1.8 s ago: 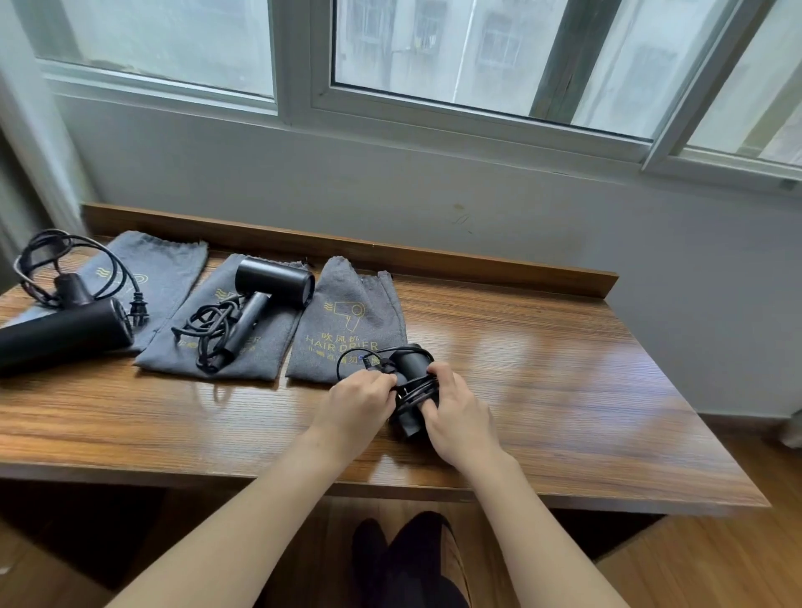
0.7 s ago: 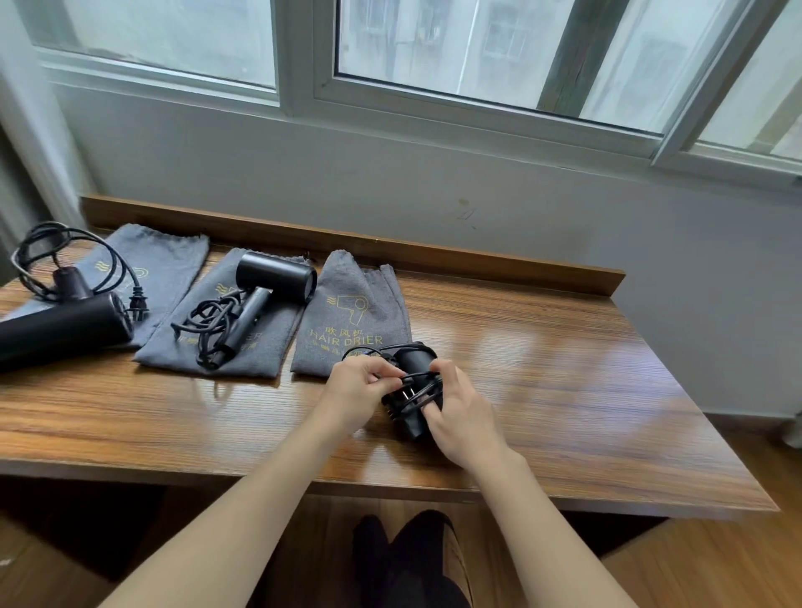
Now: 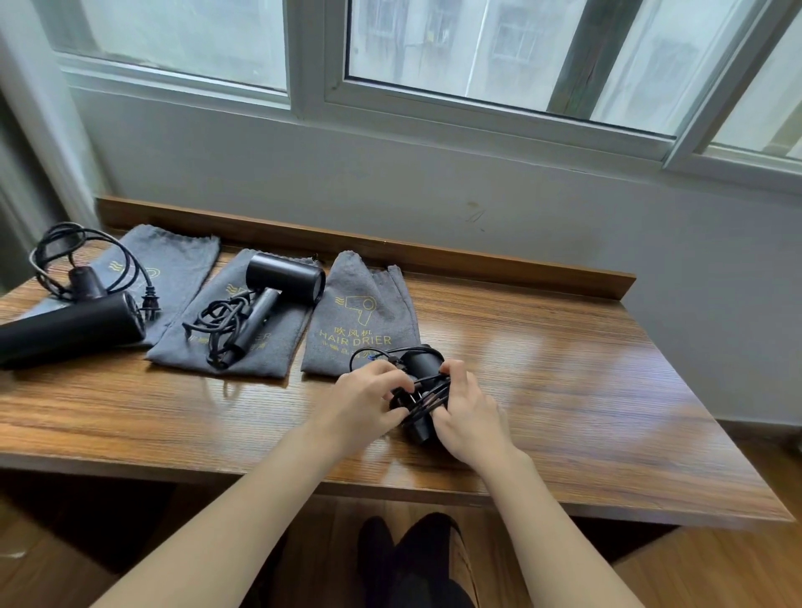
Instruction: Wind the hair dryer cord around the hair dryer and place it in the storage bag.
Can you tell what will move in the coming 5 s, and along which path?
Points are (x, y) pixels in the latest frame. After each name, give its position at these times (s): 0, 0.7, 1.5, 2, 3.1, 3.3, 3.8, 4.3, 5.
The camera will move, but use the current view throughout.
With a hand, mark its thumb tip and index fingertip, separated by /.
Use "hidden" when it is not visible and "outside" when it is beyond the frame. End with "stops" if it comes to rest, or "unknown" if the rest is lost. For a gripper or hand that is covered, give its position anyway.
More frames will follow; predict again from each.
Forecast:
black folding hair dryer with cord: (424, 394) (426, 391) (428, 395) (424, 393) (421, 391) (423, 389) (424, 386) (419, 388) (460, 389)
gray drawstring storage bag: (362, 318) (362, 318) (362, 318) (362, 318) (362, 318) (362, 318) (362, 318) (362, 318) (365, 347)
left hand: (407, 411)/(413, 394) (413, 405)/(406, 408) (414, 397)/(398, 411) (410, 402)/(400, 383) (387, 396)/(401, 374) (388, 389)/(403, 370) (407, 371)/(413, 347) (366, 356)/(375, 322) (367, 365)/(338, 377)
right hand: (442, 406)/(442, 373) (441, 404)/(438, 377) (440, 407)/(427, 393) (442, 408)/(441, 374) (398, 405)/(436, 340) (395, 395)/(437, 340) (398, 398)/(437, 341) (394, 408)/(434, 351) (437, 392)/(481, 351)

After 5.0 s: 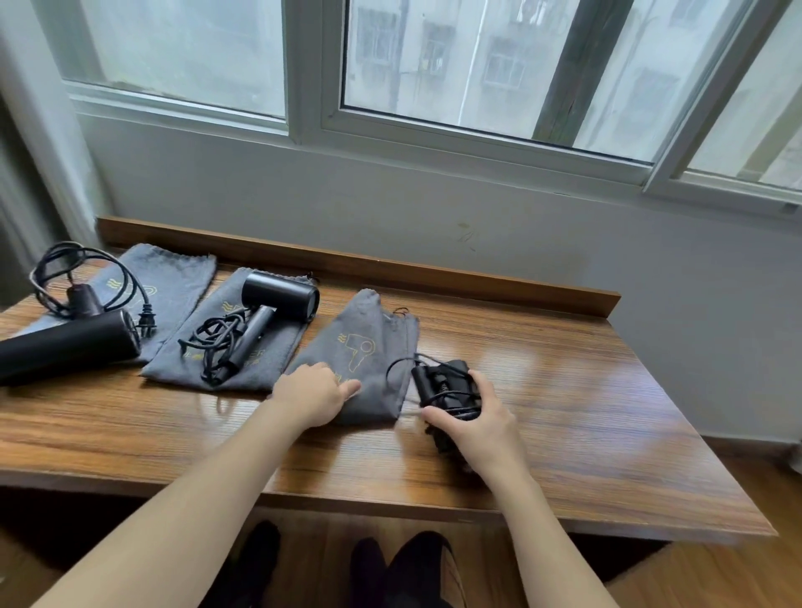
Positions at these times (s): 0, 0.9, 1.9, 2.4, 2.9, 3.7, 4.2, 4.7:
black folding hair dryer with cord: (449, 404) (494, 405) (486, 403) (476, 408) (451, 424) (413, 425) (425, 436) (438, 429)
gray drawstring storage bag: (357, 364) (364, 392) (317, 418) (310, 423) (301, 417) (294, 418) (300, 420) (304, 414)
left hand: (359, 380)/(330, 393) (376, 395)/(393, 397) (453, 436)/(423, 468) (397, 435)/(395, 412) (385, 402)/(388, 353) (415, 381)/(416, 362) (384, 419)/(387, 409) (395, 434)/(410, 399)
right hand: (426, 407)/(470, 367) (471, 399)/(520, 376) (462, 408)/(515, 374) (453, 416)/(506, 374) (427, 454)/(472, 386) (387, 461)/(418, 376) (414, 467)/(427, 390) (427, 429)/(445, 405)

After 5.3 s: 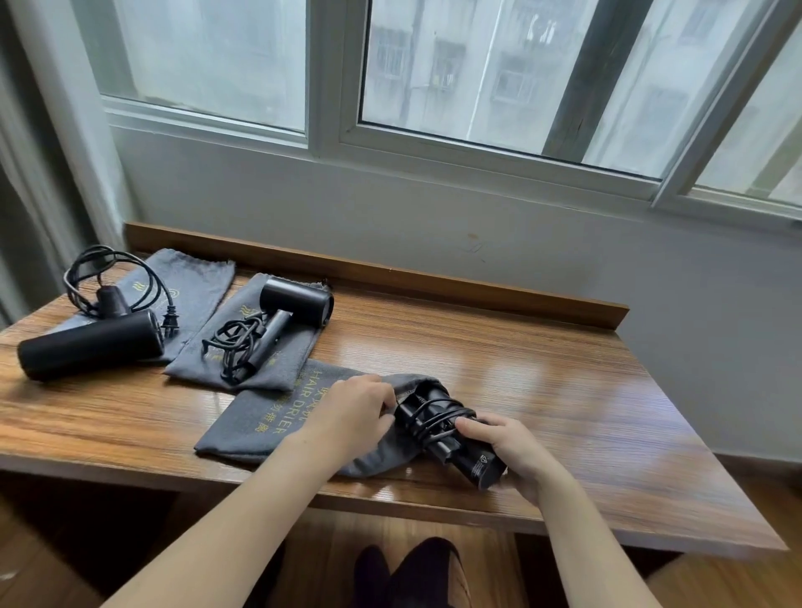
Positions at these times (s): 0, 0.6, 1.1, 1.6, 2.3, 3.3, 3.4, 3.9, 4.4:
gray drawstring storage bag: (320, 415) (320, 416) (323, 418) (333, 401) (351, 399) (376, 400) (381, 396) (409, 383) (405, 384)
left hand: (391, 405)/(396, 403) (398, 444)/(400, 450) (418, 405)/(419, 407) (425, 413)/(431, 411) (417, 438)/(433, 424) (401, 427)/(388, 374) (392, 423)/(391, 381) (370, 432)/(393, 382) (315, 418)/(307, 416)
right hand: (450, 424)/(450, 424) (450, 424)/(450, 427) (426, 444)/(451, 404) (411, 440)/(449, 389) (426, 453)/(466, 391) (459, 437)/(455, 434) (467, 430)/(462, 429) (435, 446)/(440, 444) (427, 457)/(433, 456)

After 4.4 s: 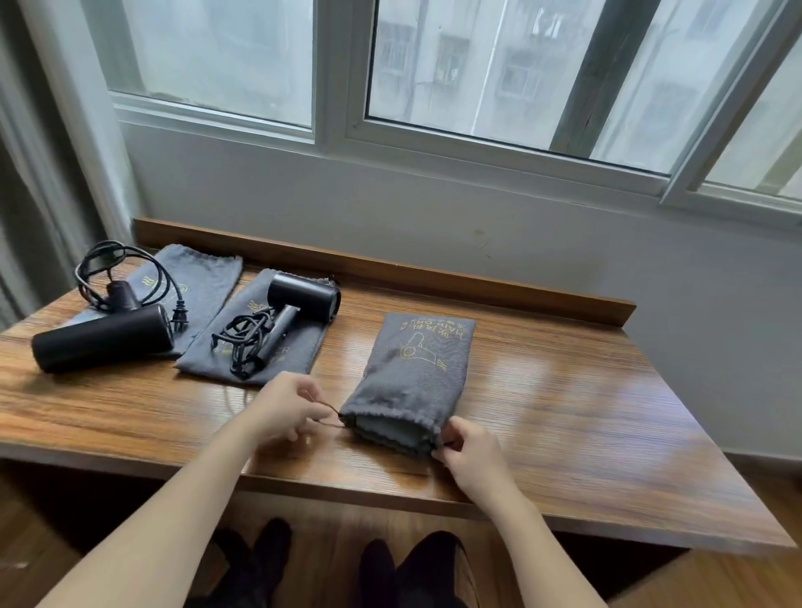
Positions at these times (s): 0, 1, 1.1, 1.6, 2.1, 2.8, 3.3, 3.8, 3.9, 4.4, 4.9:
gray drawstring storage bag: (414, 379) (419, 369) (421, 370) (422, 366) (422, 364) (422, 364) (422, 363) (420, 366) (421, 365) (419, 367) (426, 370)
left hand: (324, 412)/(316, 410) (367, 384)/(368, 400) (358, 378)/(364, 394) (351, 373)/(350, 375) (347, 378)/(352, 378) (357, 392)/(348, 420) (380, 397)/(385, 403) (345, 394)/(356, 401) (352, 391)/(365, 398) (444, 360)/(452, 374) (445, 383)/(460, 344)
right hand: (435, 451)/(442, 451) (445, 420)/(428, 436) (437, 413)/(424, 426) (434, 412)/(426, 414) (458, 415)/(464, 414) (461, 435)/(476, 447) (436, 410)/(428, 412) (468, 421)/(460, 420) (480, 417)/(471, 414) (416, 384)/(413, 401) (415, 401)/(408, 423)

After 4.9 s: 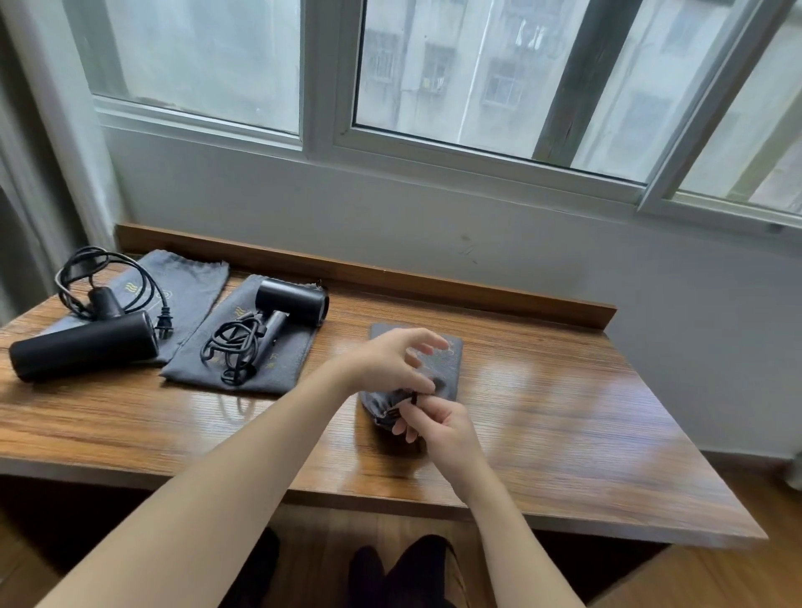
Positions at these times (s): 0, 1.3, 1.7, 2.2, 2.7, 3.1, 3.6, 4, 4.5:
left hand: (432, 386)/(447, 348) (397, 407)/(398, 405) (417, 431)/(388, 414) (406, 419)/(400, 409) (376, 360)/(368, 372) (358, 375)/(337, 378) (381, 398)/(377, 407) (364, 375)/(377, 388) (439, 374)/(441, 379)
right hand: (403, 405)/(397, 427) (425, 391)/(417, 394) (418, 399)/(409, 403) (426, 400)/(417, 404) (434, 393)/(424, 395) (445, 389)/(431, 390) (456, 398)/(443, 396) (445, 393)/(439, 397) (404, 412)/(395, 418)

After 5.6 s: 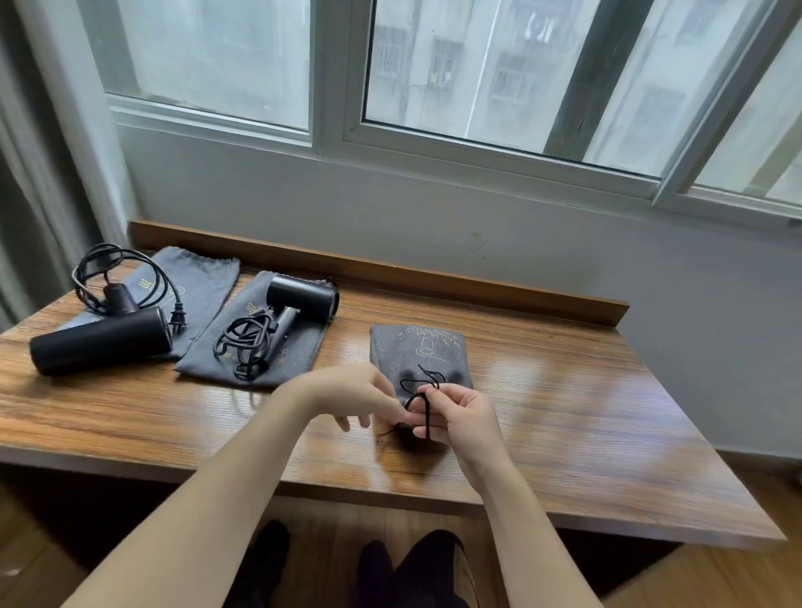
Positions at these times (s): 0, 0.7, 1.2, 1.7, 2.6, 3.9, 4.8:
left hand: (407, 415)/(396, 422) (421, 402)/(430, 375) (420, 408)/(411, 397) (421, 405)/(419, 417) (434, 428)/(426, 421) (420, 433)/(422, 426) (393, 422)/(400, 423)
right hand: (424, 387)/(414, 395) (432, 396)/(417, 397) (424, 418)/(426, 404) (430, 409)/(436, 398) (436, 413)/(437, 401) (442, 427)/(442, 428) (464, 428)/(465, 427)

